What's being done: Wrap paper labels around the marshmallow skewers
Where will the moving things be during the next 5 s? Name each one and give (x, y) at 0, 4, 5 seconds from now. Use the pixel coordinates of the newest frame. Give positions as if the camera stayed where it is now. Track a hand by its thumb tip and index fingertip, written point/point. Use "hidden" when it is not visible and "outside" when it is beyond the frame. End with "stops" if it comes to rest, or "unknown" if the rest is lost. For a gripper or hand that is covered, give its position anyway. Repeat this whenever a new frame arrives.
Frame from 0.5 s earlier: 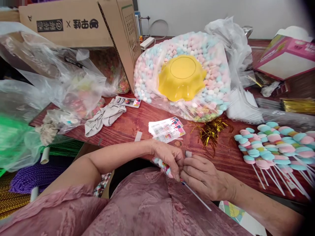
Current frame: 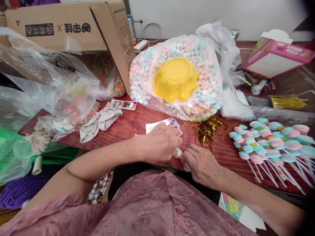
marshmallow skewer with blue bottom marshmallow: (240, 147) (214, 146) (184, 146)
left hand: (180, 159)/(174, 155) (161, 138)/(160, 139) (163, 139)/(162, 140)
right hand: (187, 159)/(185, 162) (230, 160)/(227, 154) (210, 154)/(202, 149)

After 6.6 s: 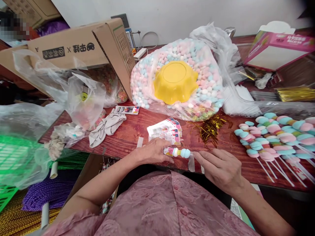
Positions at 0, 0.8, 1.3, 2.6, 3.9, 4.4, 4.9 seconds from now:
marshmallow skewer with blue bottom marshmallow: (177, 152) (172, 154) (171, 149) (170, 150) (180, 159) (165, 167) hidden
printed clear wrapper sleeve: (167, 151) (167, 149) (167, 148) (170, 150) (180, 160) (163, 169) hidden
left hand: (174, 162)/(173, 153) (173, 156)/(175, 152) (163, 147)/(163, 146) unknown
right hand: (203, 160)/(193, 157) (187, 159)/(183, 163) (192, 154)/(188, 157) (194, 148)/(188, 150) (186, 143)/(182, 142) (188, 160)/(179, 156) (184, 165)/(186, 178)

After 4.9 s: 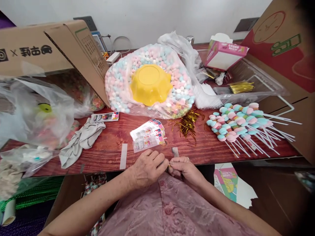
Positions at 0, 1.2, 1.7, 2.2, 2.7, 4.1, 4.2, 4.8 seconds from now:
marshmallow skewer with blue bottom marshmallow: hidden (170, 152) (158, 155) (159, 156) (163, 153) (159, 179) (159, 179) (168, 150)
printed clear wrapper sleeve: hidden (169, 154) (157, 157) (159, 157) (163, 153) (157, 178) (157, 178) (168, 150)
gold twist tie: hidden hidden (179, 148) (164, 142) (165, 146) (173, 189) (174, 188) (172, 162)
left hand: (164, 167)/(166, 165) (182, 143)/(181, 145) (167, 146)/(167, 147) (165, 147)/(166, 154) (168, 147)/(165, 158) (168, 193)/(168, 189) (169, 194)/(168, 189) (172, 173)/(166, 172)
right hand: (169, 163)/(174, 175) (181, 145)/(182, 148) (181, 151)/(177, 151) (168, 147)/(161, 141) (173, 149)/(182, 133) (180, 182)/(171, 183) (179, 181)/(172, 182) (172, 148)/(174, 153)

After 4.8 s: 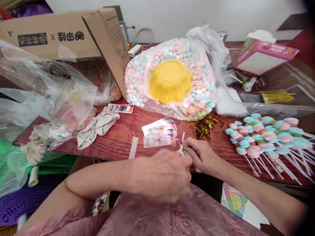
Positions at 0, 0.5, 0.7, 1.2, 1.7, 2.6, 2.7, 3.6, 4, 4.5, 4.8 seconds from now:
marshmallow skewer with blue bottom marshmallow: (181, 152) (180, 161) (178, 159) (157, 154) hidden hidden hidden hidden hidden hidden hidden
marshmallow skewer with pink bottom marshmallow: (246, 144) (246, 144) (246, 144) (246, 144) (246, 144) (253, 147) (248, 146) (211, 138) (187, 145) (181, 145) (175, 147)
printed clear wrapper sleeve: (181, 152) (179, 162) (177, 161) (157, 154) hidden hidden hidden hidden hidden hidden hidden
printed clear wrapper sleeve: (159, 141) (159, 141) (159, 141) (159, 141) (159, 141) (168, 140) (168, 137) (165, 137) (166, 139) (166, 141) (164, 144)
gold twist tie: (185, 166) (186, 146) (183, 146) hidden hidden hidden hidden hidden hidden hidden hidden
left hand: (184, 177)/(177, 174) (185, 148)/(185, 132) (185, 158)/(186, 159) (153, 157)/(164, 153) (154, 149)/(159, 143) (159, 141)/(162, 143) (159, 138)/(160, 142) (162, 140)/(162, 141) (164, 140)/(163, 141) (168, 147)/(168, 139) (168, 148)/(165, 145)
right hand: (186, 151)/(187, 156) (190, 149)/(190, 156) (185, 149)/(186, 154) (165, 158)/(164, 159) (182, 157)/(179, 162) (266, 160)/(265, 159) unknown

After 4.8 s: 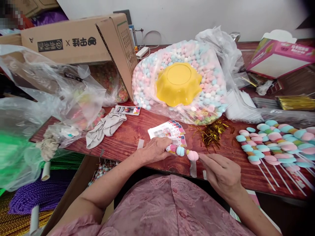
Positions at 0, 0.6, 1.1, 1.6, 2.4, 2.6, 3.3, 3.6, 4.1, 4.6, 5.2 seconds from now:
marshmallow skewer with pink bottom marshmallow: (182, 152) (180, 156) (177, 159) (177, 158) (176, 160) (175, 162) (174, 173) (173, 169) (176, 170) (172, 168) (180, 157)
printed clear wrapper sleeve: (170, 148) (171, 153) (173, 159) (172, 157) (171, 158) (171, 159) (169, 171) (169, 166) (173, 168) (166, 170) (179, 158)
left hand: (174, 152)/(171, 149) (180, 162)/(176, 152) (185, 172)/(180, 163) (177, 173)/(175, 161) (171, 162)/(170, 156) (176, 167)/(171, 160) (175, 196)/(176, 174) (183, 193)/(175, 179) (190, 197)/(177, 178) (199, 188)/(189, 171) (186, 149)/(180, 159)
right hand: (208, 161)/(198, 157) (206, 165)/(198, 165) (196, 162)/(192, 165) (201, 161)/(193, 161) (197, 166)/(193, 170) (197, 167)/(191, 170) (196, 163)/(189, 167) (197, 167)/(188, 167) (197, 173)/(191, 174) (189, 165)/(184, 167) (191, 149)/(188, 155)

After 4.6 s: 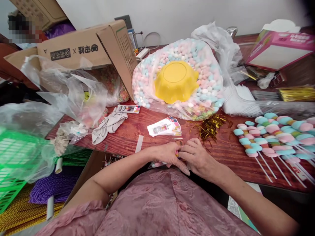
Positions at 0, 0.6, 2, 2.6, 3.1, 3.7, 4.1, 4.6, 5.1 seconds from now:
marshmallow skewer with pink bottom marshmallow: (166, 159) (175, 150) (172, 141) (171, 151) (160, 160) (160, 150) (164, 151) (168, 152) (173, 152)
printed clear wrapper sleeve: (162, 162) (175, 150) (172, 142) (171, 152) (158, 162) (158, 151) (163, 152) (168, 152) (173, 152)
printed clear wrapper sleeve: (169, 137) (169, 137) (169, 137) (169, 137) (169, 137) (169, 137) (177, 148) (176, 141) (173, 139)
left hand: (190, 176)/(184, 163) (180, 142)/(176, 152) (175, 131)/(176, 140) (177, 136)/(173, 146) (178, 153)/(172, 157) (174, 145)/(169, 150) (176, 161)/(172, 169) (171, 143)/(170, 151) (180, 150)/(174, 158)
right hand: (183, 156)/(178, 158) (185, 142)/(183, 147) (177, 136)/(178, 138) (177, 135)/(174, 135) (183, 152)/(173, 149) (181, 145)/(173, 142) (187, 156)/(184, 160) (204, 145)/(203, 143) (211, 147)/(208, 148)

